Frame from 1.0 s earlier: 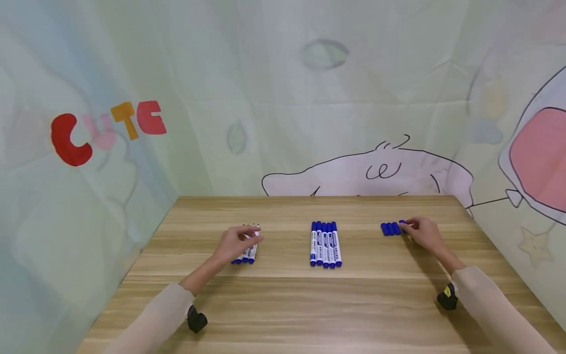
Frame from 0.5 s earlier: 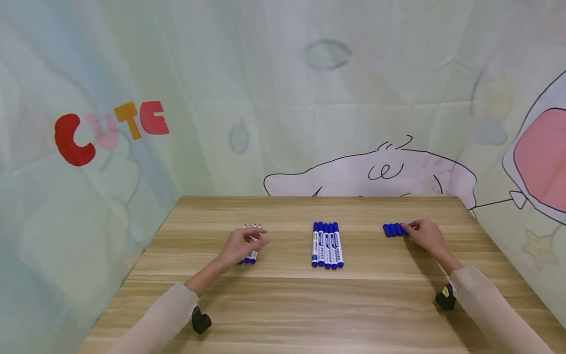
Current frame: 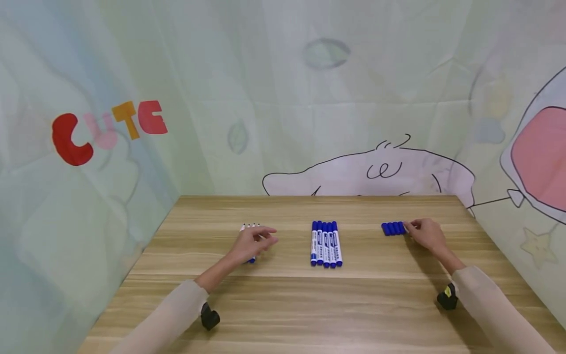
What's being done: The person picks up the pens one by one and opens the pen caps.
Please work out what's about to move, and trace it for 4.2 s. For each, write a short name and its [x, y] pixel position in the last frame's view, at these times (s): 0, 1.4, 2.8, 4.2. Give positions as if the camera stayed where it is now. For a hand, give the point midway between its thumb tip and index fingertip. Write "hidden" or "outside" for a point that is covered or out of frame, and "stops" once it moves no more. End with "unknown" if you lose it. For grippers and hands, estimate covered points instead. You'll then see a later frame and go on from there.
white marker with blue end: [313, 246] [313, 246] [309, 244] [296, 239]
left hand: [266, 235] [293, 234] [301, 241] [282, 240]
right hand: [393, 225] [371, 223] [364, 230] [353, 232]

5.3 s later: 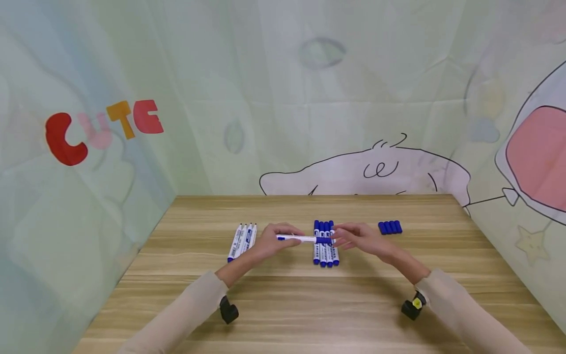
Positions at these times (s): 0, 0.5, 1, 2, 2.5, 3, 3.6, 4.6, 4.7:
white marker with blue end: [301, 239] [304, 238] [310, 241] [307, 241] [308, 240] [288, 230] [294, 233] [286, 238] [283, 239]
blue marker cap: [324, 240] [327, 239] [330, 244] [326, 242] [329, 240] [338, 236] [348, 232] [359, 228] [360, 228]
left hand: [292, 237] [296, 235] [302, 239] [306, 241] [307, 241] [284, 229] [290, 233] [283, 235] [280, 235]
right hand: [324, 229] [317, 237] [319, 246] stops

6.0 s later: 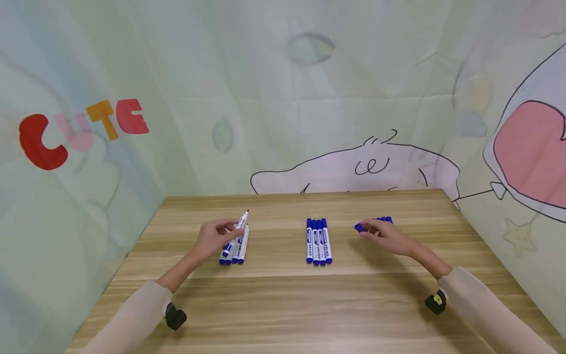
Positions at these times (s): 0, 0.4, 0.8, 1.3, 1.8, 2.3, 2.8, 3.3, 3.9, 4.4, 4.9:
white marker with blue end: [236, 232] [220, 232] [217, 240] [218, 243] [225, 244] stops
blue marker cap: [359, 227] [361, 229] [362, 230] [363, 230] [363, 231] [365, 231] [365, 230] [369, 230] [376, 223] [384, 217] [394, 214]
left hand: [232, 226] [215, 224] [212, 232] [213, 236] [213, 235] [213, 231] [219, 227] [237, 226] [258, 232] [261, 235] [263, 236]
right hand: [347, 231] [349, 232] [350, 233] [350, 233] [350, 235] [353, 234] [353, 233] [356, 233] [364, 227] [371, 219] [380, 215]

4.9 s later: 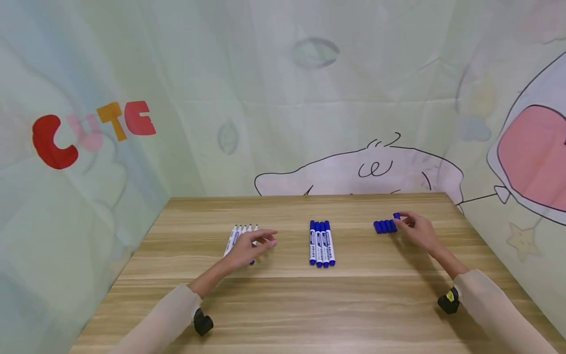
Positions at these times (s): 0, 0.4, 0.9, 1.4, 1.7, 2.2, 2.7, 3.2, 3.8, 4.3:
left hand: [266, 236] [267, 238] [267, 239] [269, 240] [269, 241] [272, 242] [277, 242] [284, 243] [295, 239] [301, 237]
right hand: [383, 217] [390, 222] [390, 223] [387, 223] [386, 223] [393, 221] [394, 216] [381, 215] [361, 223] [356, 229]

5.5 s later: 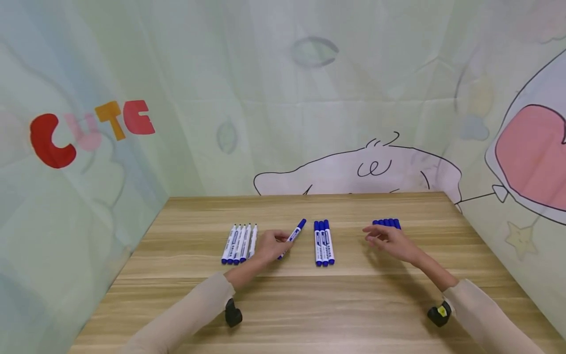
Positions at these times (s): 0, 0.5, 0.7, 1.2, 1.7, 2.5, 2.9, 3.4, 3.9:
white marker with blue end: [291, 240] [288, 234] [290, 232] [299, 238] [305, 242] stops
blue marker cap: [302, 223] [302, 216] [305, 215] [320, 229] [329, 239] [328, 239] [326, 242] stops
left hand: [281, 240] [276, 235] [279, 233] [288, 237] [293, 241] [300, 241] stops
right hand: [353, 235] [352, 235] [351, 235] [339, 230] [324, 227] [314, 241] [315, 244] stops

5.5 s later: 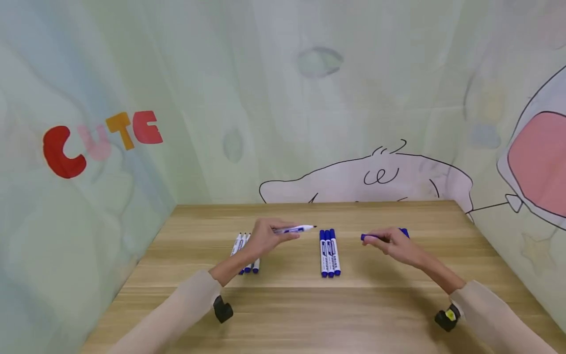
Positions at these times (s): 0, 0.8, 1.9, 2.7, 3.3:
white marker with blue end: hidden [298, 232] [258, 230] [226, 240] [225, 251]
blue marker cap: hidden [354, 235] [358, 238] [359, 249] [360, 248]

